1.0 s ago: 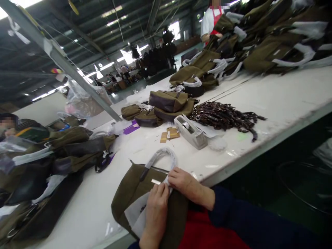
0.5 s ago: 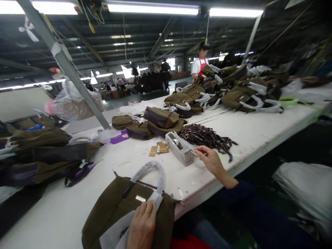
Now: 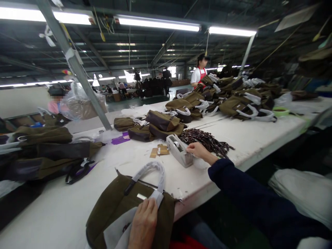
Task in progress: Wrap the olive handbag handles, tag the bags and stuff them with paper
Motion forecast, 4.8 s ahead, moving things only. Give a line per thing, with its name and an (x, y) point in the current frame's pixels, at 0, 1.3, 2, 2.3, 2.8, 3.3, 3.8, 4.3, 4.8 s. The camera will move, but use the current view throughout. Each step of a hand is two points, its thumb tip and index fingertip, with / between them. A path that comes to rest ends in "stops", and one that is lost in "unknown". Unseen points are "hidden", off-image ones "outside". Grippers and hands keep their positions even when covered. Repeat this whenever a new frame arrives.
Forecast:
olive handbag: (130, 213) (130, 220) (128, 223) (129, 222) (130, 224) (131, 228) (134, 226) stops
white tissue wrapping sheet: (126, 224) (126, 227) (125, 229) (125, 229) (124, 231) (119, 231) (131, 224) (135, 225) (133, 233)
left hand: (147, 211)/(156, 201) (149, 211)/(156, 202) (152, 212)/(156, 206) (152, 213)/(155, 208) (149, 212)/(154, 203) (142, 207)/(146, 196) (136, 222)/(137, 220) (129, 224)/(126, 206) (128, 229)/(128, 231)
right hand: (187, 150)/(188, 153) (164, 186)/(167, 189) (151, 202)/(158, 204) (154, 203)/(161, 206) (159, 201)/(153, 201) (147, 207)/(138, 196) (139, 208)/(139, 209) (138, 219)/(139, 209) (137, 221)/(138, 216)

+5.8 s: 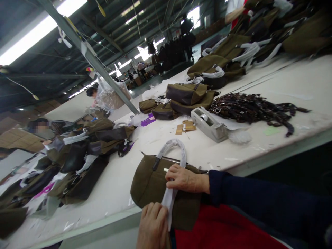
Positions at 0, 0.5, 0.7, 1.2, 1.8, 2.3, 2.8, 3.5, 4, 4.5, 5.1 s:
olive handbag: (166, 190) (166, 191) (166, 191) (168, 194) (157, 176) (155, 179) (156, 181) (159, 184) (156, 187) (155, 187) (153, 189)
white tissue wrapping sheet: (169, 198) (169, 198) (170, 198) (171, 194) (162, 172) (160, 172) (158, 175) (158, 179) (161, 181) (161, 181) (159, 183)
left hand: (162, 216)/(168, 216) (166, 205)/(163, 200) (165, 206)/(164, 203) (170, 206)/(162, 200) (165, 175)/(158, 172) (167, 183)/(160, 173) (161, 181)/(153, 176) (153, 181)/(154, 181) (163, 187)/(156, 182) (162, 188)/(159, 183) (161, 188)/(159, 182)
right hand: (169, 187)/(169, 188) (169, 187)/(170, 187) (170, 188)/(171, 188) (199, 193)/(205, 201) (180, 162)/(183, 166) (163, 176)/(161, 176) (159, 177)/(156, 178) (166, 184)/(156, 183) (198, 159)/(191, 151) (215, 124)/(219, 128) (222, 134)/(228, 138)

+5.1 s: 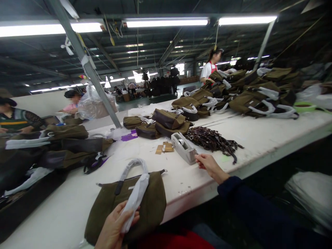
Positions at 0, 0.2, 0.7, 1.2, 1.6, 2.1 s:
white tissue wrapping sheet: (135, 201) (132, 202) (126, 206) (123, 208) (125, 206) (130, 204)
right hand: (194, 156)/(198, 160) (185, 166)/(188, 168) (134, 204)/(141, 210) (144, 203)/(151, 205) (135, 206)/(128, 203) (132, 211)/(133, 210)

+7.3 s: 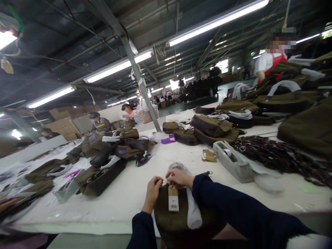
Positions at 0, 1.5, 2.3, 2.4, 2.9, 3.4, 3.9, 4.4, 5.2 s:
left hand: (162, 180)/(164, 181) (167, 186)/(168, 187) (167, 184)/(166, 185) (167, 184)/(166, 185) (169, 184)/(168, 185) (169, 184)/(168, 184) (169, 184)/(169, 185) (170, 185)/(170, 186) (160, 209)/(155, 204)
right hand: (168, 180)/(165, 181) (167, 181)/(168, 182) (168, 183)/(167, 185) (169, 183)/(168, 186) (170, 185)/(170, 187) (171, 185)/(170, 187) (170, 186)/(170, 187) (171, 187)/(171, 189) (211, 190)/(209, 180)

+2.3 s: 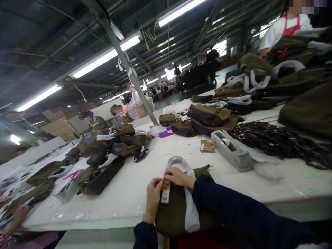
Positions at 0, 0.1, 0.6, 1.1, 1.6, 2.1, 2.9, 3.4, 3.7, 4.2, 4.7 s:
olive handbag: (184, 205) (184, 205) (184, 205) (184, 205) (184, 205) (184, 205) (189, 202) (174, 177) (173, 176) (160, 141) (186, 183)
white tissue wrapping sheet: (191, 210) (191, 210) (191, 210) (191, 210) (191, 210) (191, 210) (194, 202) (183, 184) (176, 181) hidden hidden
brown barcode hang tag: (166, 192) (166, 192) (166, 194) (166, 193) (166, 194) (167, 194) (165, 194) (149, 179) hidden hidden hidden
left hand: (164, 181)/(163, 181) (164, 180)/(163, 181) (166, 180)/(165, 180) (166, 180)/(166, 180) (166, 180)/(166, 181) (168, 181)/(168, 182) (158, 206)/(154, 201) (142, 193)/(132, 180) (153, 192)/(149, 183) (143, 158)/(140, 153) (156, 212)/(161, 197)
right hand: (165, 179)/(165, 181) (166, 179)/(165, 182) (168, 181)/(167, 183) (168, 181)/(167, 182) (168, 182)/(167, 183) (169, 182)/(169, 184) (209, 183)/(207, 172) (200, 155)/(202, 135) (201, 158)/(197, 149) (188, 132)/(186, 124) (235, 179)/(228, 168)

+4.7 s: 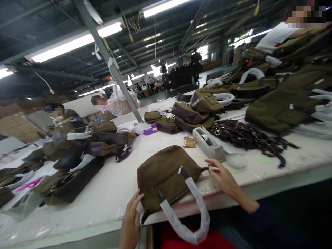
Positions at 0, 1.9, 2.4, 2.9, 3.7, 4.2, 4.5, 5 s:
olive handbag: (169, 178) (168, 177) (165, 182) (163, 190) (164, 176) (165, 173) stops
coiled dark shoulder strap: hidden (162, 188) (152, 198) (147, 183) (133, 189) (135, 189) (127, 190) (135, 188)
left hand: (137, 211)/(143, 196) (141, 162)/(145, 166) (145, 165)/(147, 164) (132, 180)/(137, 173) (129, 185)/(137, 191) (133, 185)/(137, 189) (127, 185)/(133, 195) (133, 185)/(139, 186)
right hand: (211, 170)/(205, 161) (174, 188)/(175, 192) (149, 181)/(154, 185) (138, 176)/(136, 176) (167, 229)/(159, 226) (161, 195)/(161, 195) (164, 198)/(167, 199) (148, 194)/(148, 196)

